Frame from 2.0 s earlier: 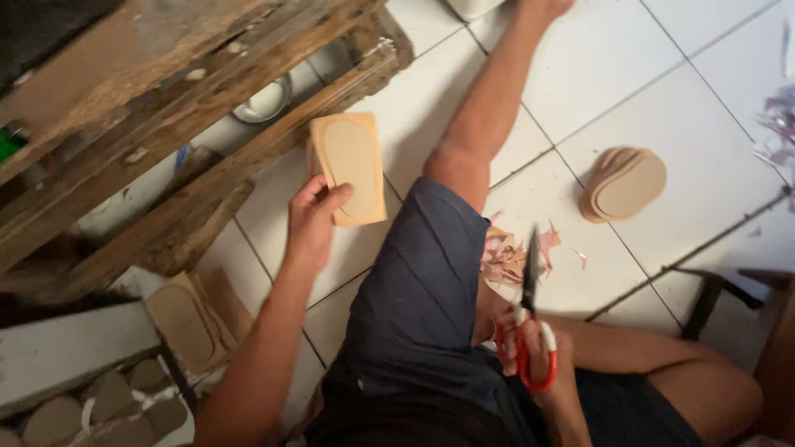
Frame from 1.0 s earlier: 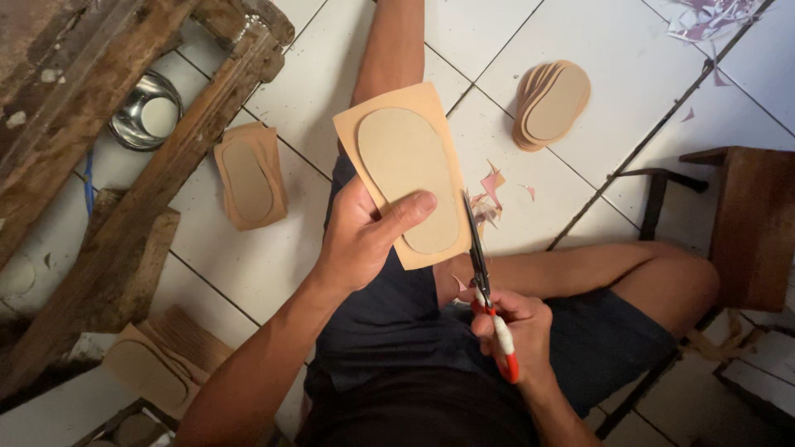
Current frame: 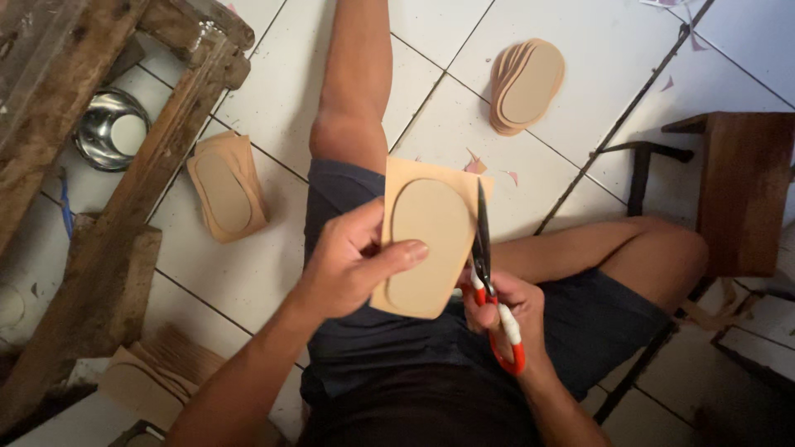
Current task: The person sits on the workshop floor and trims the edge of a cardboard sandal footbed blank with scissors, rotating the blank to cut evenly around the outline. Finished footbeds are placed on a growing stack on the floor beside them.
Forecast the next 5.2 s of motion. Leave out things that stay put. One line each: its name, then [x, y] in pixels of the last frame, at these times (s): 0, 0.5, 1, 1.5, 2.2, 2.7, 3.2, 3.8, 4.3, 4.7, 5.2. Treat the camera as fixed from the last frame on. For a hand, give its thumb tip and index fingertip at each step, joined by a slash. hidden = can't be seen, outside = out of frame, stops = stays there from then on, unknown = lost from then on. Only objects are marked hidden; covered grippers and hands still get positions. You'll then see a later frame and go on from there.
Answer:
tan cardboard footbed blank: [429, 242] [405, 252] [363, 205] [392, 214] [389, 167] [430, 213] [440, 240] [420, 263] [388, 192] [397, 232] [386, 201]
left hand: [418, 250]/[427, 219] [394, 262]/[410, 241] [383, 218]/[378, 196] [412, 224]/[407, 189] [389, 177]/[394, 144] [421, 208]/[428, 182] [441, 243]/[449, 214] [427, 266]/[439, 246] [436, 248]/[430, 180] [421, 227]/[410, 193] [415, 209]/[417, 171]
right hand: [486, 316]/[460, 286] [484, 327]/[461, 290] [466, 310]/[453, 293] [491, 311]/[457, 274] [477, 324]/[463, 302] [488, 322]/[468, 296] [488, 317]/[468, 297] [496, 318]/[465, 281] [485, 307]/[463, 291] [491, 304]/[457, 271] [489, 316]/[460, 284]

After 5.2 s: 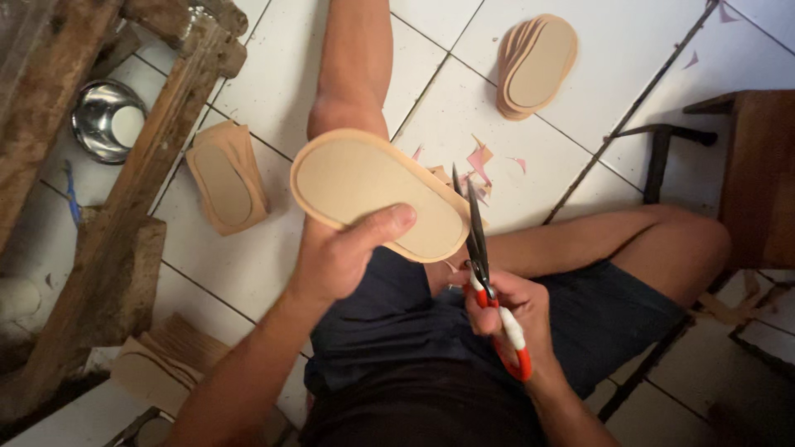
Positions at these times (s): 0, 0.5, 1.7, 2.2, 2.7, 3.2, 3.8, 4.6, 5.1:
red-handled scissors: [481, 276] [507, 265] [523, 177] [472, 221] [466, 245] [450, 273] [462, 277] [473, 276] [477, 280]
tan cardboard footbed blank: [380, 196] [446, 264] [545, 50] stops
tan cardboard footbed blank: [224, 181] [224, 181] [224, 181] [205, 182] [235, 188] [341, 173] [368, 189] [417, 242] [396, 259]
left hand: [402, 210]/[404, 169] [442, 282]/[459, 218] [334, 195]/[337, 179] [216, 182]/[152, 157] [219, 182]/[192, 160] [316, 184]/[308, 145] [351, 198]/[357, 166] [404, 252]/[414, 224] [394, 265]/[411, 242]
right hand: [484, 318]/[456, 282] [482, 307]/[472, 286] [500, 171]/[504, 190] [457, 241]/[459, 249] [461, 260]/[450, 267] [451, 310]/[425, 259] [460, 313]/[444, 279] [466, 315]/[453, 290] [474, 326]/[455, 280]

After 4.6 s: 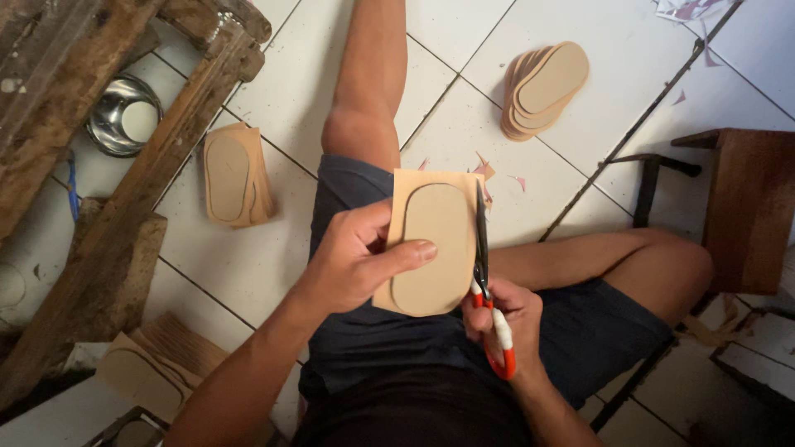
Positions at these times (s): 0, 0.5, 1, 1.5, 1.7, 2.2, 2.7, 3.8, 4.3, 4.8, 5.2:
red-handled scissors: [483, 282] [487, 285] [515, 277] [487, 270] [490, 271] [493, 278] [489, 288] [498, 285] stops
tan cardboard footbed blank: [432, 246] [414, 260] [399, 205] [404, 206] [411, 210] [406, 181] [410, 169] [443, 263] [384, 203] [410, 218] [405, 207]
left hand: [425, 252]/[435, 226] [415, 263]/[431, 243] [355, 181]/[370, 179] [438, 216]/[436, 184] [447, 218]/[440, 177] [445, 214]/[449, 188] [410, 174]/[415, 151] [444, 254]/[462, 228] [420, 223]/[437, 206] [430, 214]/[428, 177] [430, 213]/[439, 175]
right hand: [477, 318]/[461, 296] [485, 328]/[464, 285] [521, 308]/[493, 296] [494, 310]/[453, 266] [495, 309]/[460, 273] [494, 318]/[460, 277] [486, 330]/[470, 302] [498, 321]/[470, 286] [492, 320]/[472, 299] [496, 311]/[467, 278] [497, 319]/[466, 284]

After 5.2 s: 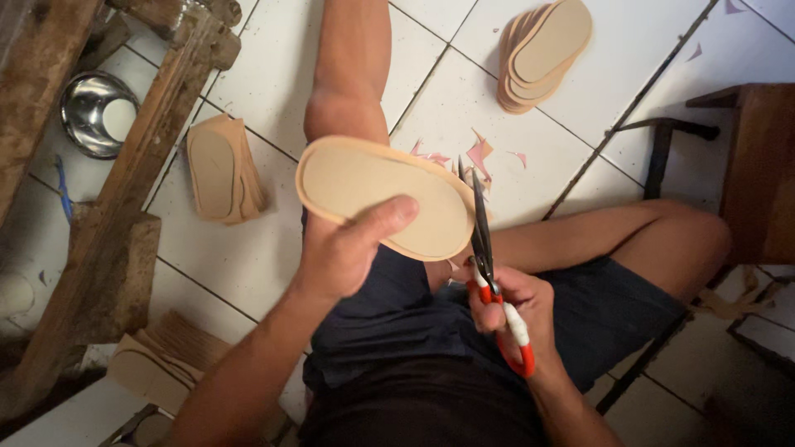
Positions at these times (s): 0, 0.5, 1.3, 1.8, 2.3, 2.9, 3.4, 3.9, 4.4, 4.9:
red-handled scissors: [487, 272] [528, 243] [722, 169] [506, 171] [457, 232] [437, 274] [455, 274] [465, 275] [464, 281] [466, 267]
tan cardboard footbed blank: [386, 199] [452, 263] [606, 124] [548, 48] stops
tan cardboard footbed blank: [212, 171] [212, 171] [212, 171] [197, 167] [179, 185] [253, 226] [314, 232] [351, 280] [282, 274] [351, 237]
left hand: [406, 208]/[415, 164] [454, 286]/[471, 248] [369, 201]/[378, 183] [227, 186]/[190, 164] [213, 186]/[194, 173] [316, 207]/[312, 158] [362, 222]/[366, 185] [379, 270]/[395, 227] [338, 232]/[369, 198] [380, 237]/[368, 210]
right hand: [489, 316]/[459, 275] [482, 281]/[500, 276] [626, 164]/[647, 163] [488, 184]/[492, 193] [443, 251]/[448, 260] [442, 319]/[412, 276] [451, 313]/[439, 289] [468, 323]/[443, 285] [464, 326]/[449, 297] [465, 306]/[442, 268]

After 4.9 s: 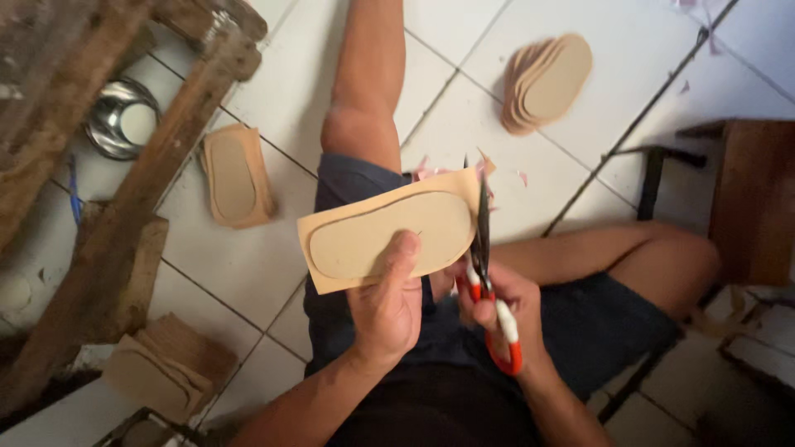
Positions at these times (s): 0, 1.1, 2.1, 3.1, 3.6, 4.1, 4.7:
red-handled scissors: [482, 276] [483, 292] [499, 284] [499, 289] [498, 277] [489, 264] [490, 276]
tan cardboard footbed blank: [391, 233] [385, 170] [458, 236] [414, 256] [347, 97] [404, 207] [404, 184]
left hand: [402, 242]/[392, 216] [375, 180]/[376, 133] [444, 242]/[444, 209] [406, 252]/[423, 234] [345, 166]/[350, 156] [450, 220]/[450, 185] [446, 209]/[447, 173]
right hand: [481, 313]/[456, 276] [482, 332]/[462, 307] [500, 322]/[478, 307] [501, 338]/[482, 304] [504, 304]/[478, 302] [499, 305]/[459, 271] [492, 314]/[463, 276]

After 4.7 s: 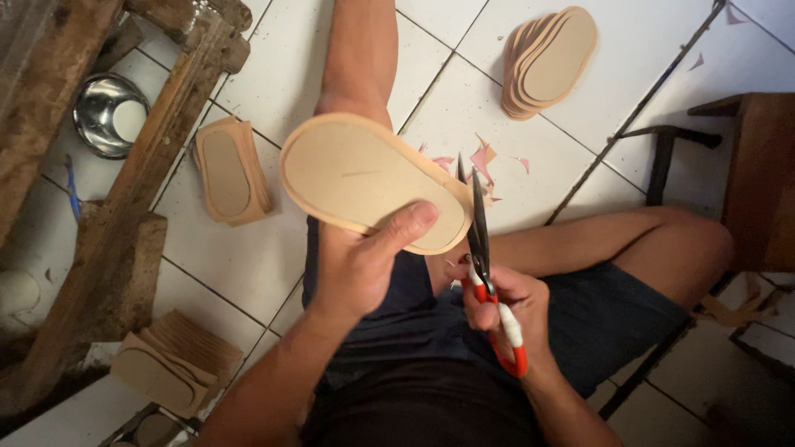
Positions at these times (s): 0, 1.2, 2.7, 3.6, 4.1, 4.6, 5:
red-handled scissors: [482, 272] [530, 231] [547, 237] [565, 229] [491, 244] [479, 246] [455, 276]
tan cardboard footbed blank: [375, 184] [401, 247] [484, 126] [555, 51] stops
tan cardboard footbed blank: [227, 173] [227, 173] [227, 173] [227, 173] [229, 157] [265, 167] [392, 202]
left hand: [426, 207]/[428, 168] [419, 263]/[420, 234] [499, 111]/[500, 98] [487, 197]/[486, 166] [248, 170]/[197, 140] [240, 171]/[238, 151] [355, 214]/[360, 165]
right hand: [482, 313]/[455, 272] [470, 282]/[469, 254] [538, 249]/[519, 249] [576, 259]/[516, 242] [476, 259]/[473, 259] [472, 267]/[468, 290] [463, 320]/[436, 293]

